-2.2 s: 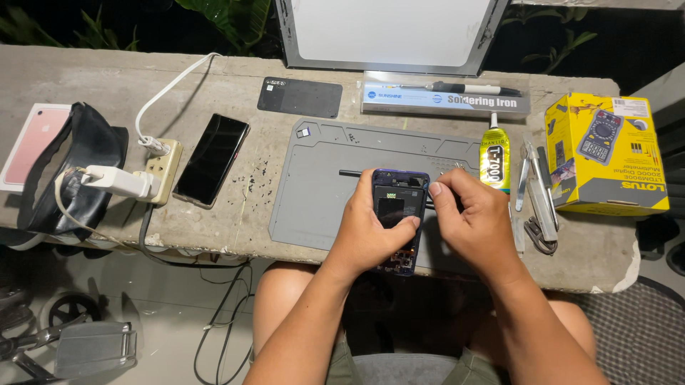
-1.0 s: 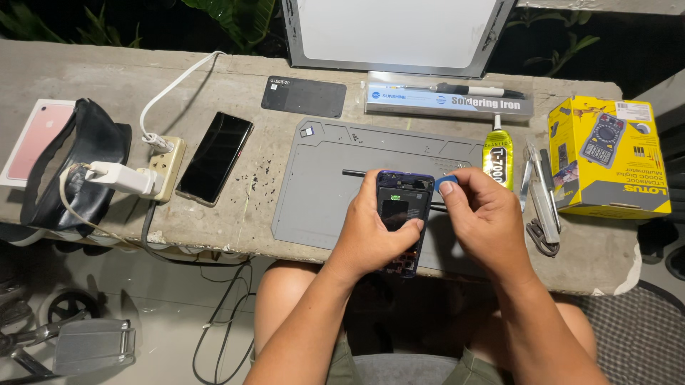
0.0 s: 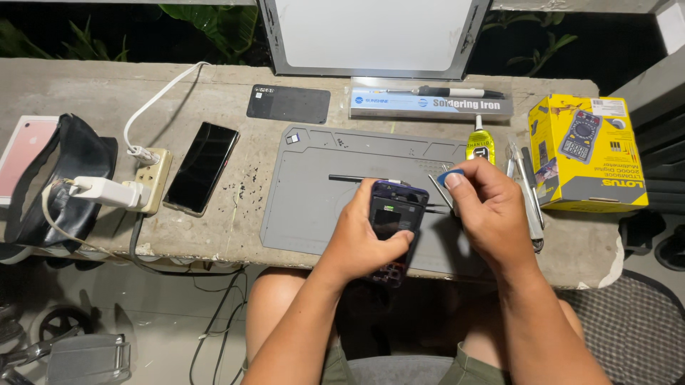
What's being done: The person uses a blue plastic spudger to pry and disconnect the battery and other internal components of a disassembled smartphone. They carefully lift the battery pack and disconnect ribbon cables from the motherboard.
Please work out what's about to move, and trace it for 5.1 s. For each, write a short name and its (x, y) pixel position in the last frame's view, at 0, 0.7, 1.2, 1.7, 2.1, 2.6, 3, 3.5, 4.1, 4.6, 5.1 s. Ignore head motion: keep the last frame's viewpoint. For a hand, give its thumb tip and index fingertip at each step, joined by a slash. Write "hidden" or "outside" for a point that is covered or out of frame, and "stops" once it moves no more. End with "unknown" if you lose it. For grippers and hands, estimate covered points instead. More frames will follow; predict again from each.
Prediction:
blue plastic pry pick: (449, 176) (436, 187) (438, 194) (433, 195) (430, 188) (439, 182) (440, 182) (436, 185) (434, 188) stops
left hand: (409, 233)/(398, 191) (408, 229)/(396, 190) (408, 237)/(399, 195) (409, 239)/(404, 196) (407, 239)/(400, 188) (412, 240)/(398, 175) (408, 234)/(393, 175) (407, 237)/(391, 178) (403, 234)/(382, 176) stops
right hand: (453, 174)/(443, 179) (438, 185)/(431, 194) (441, 189)/(437, 199) (435, 189)/(423, 191) (428, 187)/(419, 183) (439, 181)/(434, 183) (441, 180)/(433, 179) (438, 184)/(425, 178) (434, 190)/(424, 171) (434, 186)/(429, 174) (439, 187)/(427, 175)

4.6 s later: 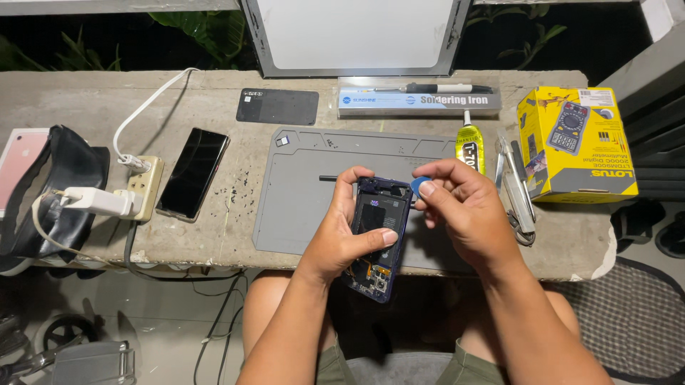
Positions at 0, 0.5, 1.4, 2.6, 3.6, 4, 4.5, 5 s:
disassembled dark blue smartphone: (378, 235) (381, 233) (374, 230) (369, 224) (371, 229) (367, 222) (352, 213) (344, 206)
blue plastic pry pick: (420, 186) (421, 189) (410, 192) (408, 197) (407, 204) (401, 220) (389, 233) (389, 232)
left hand: (392, 236)/(370, 175) (392, 233)/(369, 179) (386, 227)/(362, 173) (377, 215)/(357, 168) (391, 222)/(361, 169) (385, 213)/(352, 166) (368, 200)/(332, 161) (357, 196)/(312, 157)
right hand: (422, 184)/(418, 173) (426, 185)/(413, 174) (415, 190)/(413, 177) (411, 198)/(409, 187) (411, 207)/(410, 192) (406, 223)/(400, 209) (395, 237)/(387, 227) (394, 239)/(386, 229)

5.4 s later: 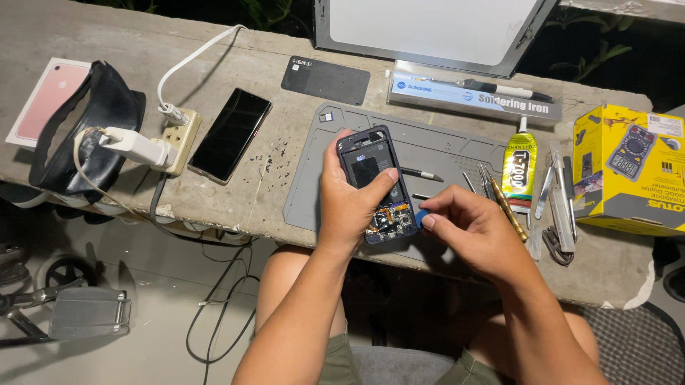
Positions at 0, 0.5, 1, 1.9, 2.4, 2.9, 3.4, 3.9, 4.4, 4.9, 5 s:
disassembled dark blue smartphone: (378, 187) (374, 183) (364, 181) (356, 170) (385, 167) (429, 181) (441, 225) (440, 222) (435, 220) (432, 211) (430, 210)
blue plastic pry pick: (422, 218) (423, 212) (410, 218) (405, 213) (436, 195) (495, 174) (490, 188) (498, 176) (494, 178) (478, 190) (473, 191)
left hand: (394, 173)/(344, 133) (396, 168)/(353, 134) (368, 157)/(331, 134) (299, 159)/(315, 126) (303, 158)/(341, 119) (333, 148)/(410, 140) (440, 229)/(445, 208) (447, 207)/(449, 208) (437, 199)/(439, 204) (433, 198)/(431, 200) (432, 195)/(430, 198)
right hand: (425, 223)/(421, 209) (423, 217)/(421, 202) (411, 222)/(413, 200) (402, 217)/(405, 203) (428, 195)/(432, 184) (484, 178)/(486, 161) (487, 188)/(480, 172) (495, 177)/(490, 160) (502, 179)/(504, 160) (485, 186)/(485, 169) (481, 189)/(485, 170)

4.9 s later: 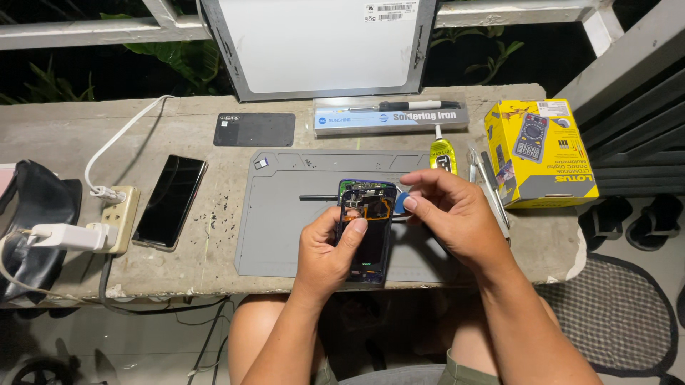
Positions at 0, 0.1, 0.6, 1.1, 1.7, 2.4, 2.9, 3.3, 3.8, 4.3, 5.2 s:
disassembled dark blue smartphone: (365, 233) (363, 232) (366, 233) (363, 234) (361, 237) (347, 229) (332, 236) (334, 238) stops
blue plastic pry pick: (402, 203) (399, 205) (401, 202) (395, 211) (393, 215) (382, 211) (369, 211) (369, 212) (369, 216) (368, 215) (366, 221)
left hand: (362, 220)/(362, 223) (360, 218)/(360, 222) (363, 219)/(363, 223) (359, 216)/(360, 222) (358, 214)/(358, 222) (344, 209)/(345, 219) (337, 206)/(326, 210) (338, 207)/(327, 213) (338, 209)/(327, 214) (343, 221)/(326, 211) (345, 224)/(328, 211)
right hand: (407, 198)/(404, 183) (405, 202)/(404, 184) (402, 198)/(405, 187) (399, 209)/(399, 200) (398, 214)/(398, 207) (382, 216)/(379, 208) (368, 212)/(363, 210) (371, 210)/(366, 219) (372, 215)/(367, 222) (372, 213)/(367, 220) (370, 220)/(365, 226)

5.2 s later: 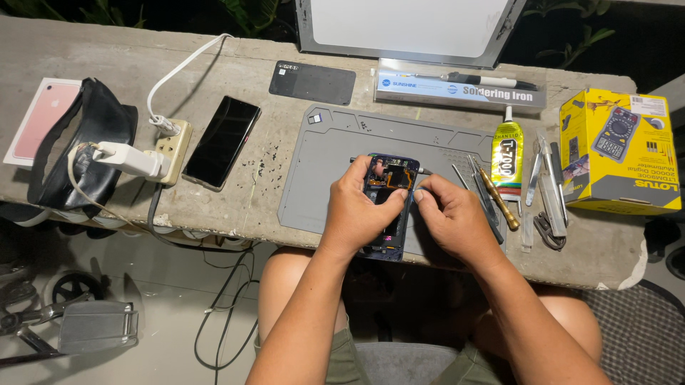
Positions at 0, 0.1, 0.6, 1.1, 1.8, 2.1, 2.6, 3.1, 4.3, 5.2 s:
blue plastic pry pick: (417, 194) (418, 194) (413, 202) (411, 209) (413, 205) (413, 204) (414, 201) (415, 195) (413, 194) (421, 187)
left hand: (399, 192)/(384, 177) (399, 193)/(384, 177) (397, 192)/(382, 177) (397, 191)/(381, 176) (400, 195)/(384, 178) (395, 191)/(380, 176) (399, 190)/(381, 176) (399, 188)/(380, 173) (395, 186)/(378, 173) (387, 178)/(380, 178)
right hand: (422, 194)/(416, 199) (421, 195)/(416, 200) (419, 202)/(416, 207) (417, 209)/(412, 213) (412, 216)/(412, 221) (408, 223)/(414, 229) (422, 202)/(413, 209) (424, 192)/(415, 199) (421, 192)/(415, 201) (430, 184)/(418, 195)

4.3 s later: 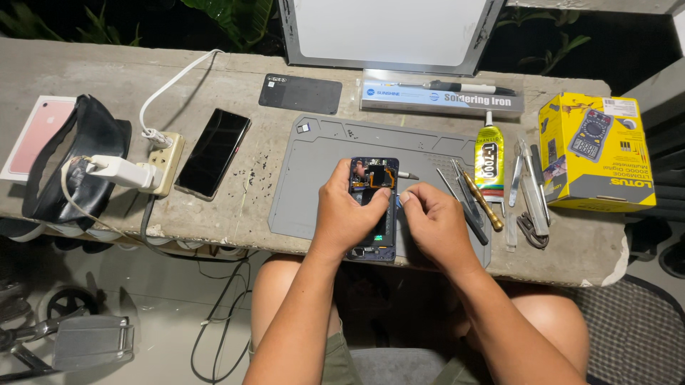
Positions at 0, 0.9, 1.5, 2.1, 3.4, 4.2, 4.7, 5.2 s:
blue plastic pry pick: (399, 199) (406, 192) hidden hidden hidden hidden (412, 209) (412, 209)
left hand: (381, 192)/(363, 179) (372, 184)/(365, 184) (372, 183)/(364, 185) (367, 183)/(363, 185) (356, 191)/(352, 181) (343, 201)/(346, 191) stops
right hand: (407, 197)/(401, 205) (414, 189)/(403, 199) (409, 196)/(402, 191) (413, 193)/(405, 190) (393, 209)/(391, 193) (389, 213)/(390, 192) (434, 187)/(428, 180) (486, 188)/(477, 180)

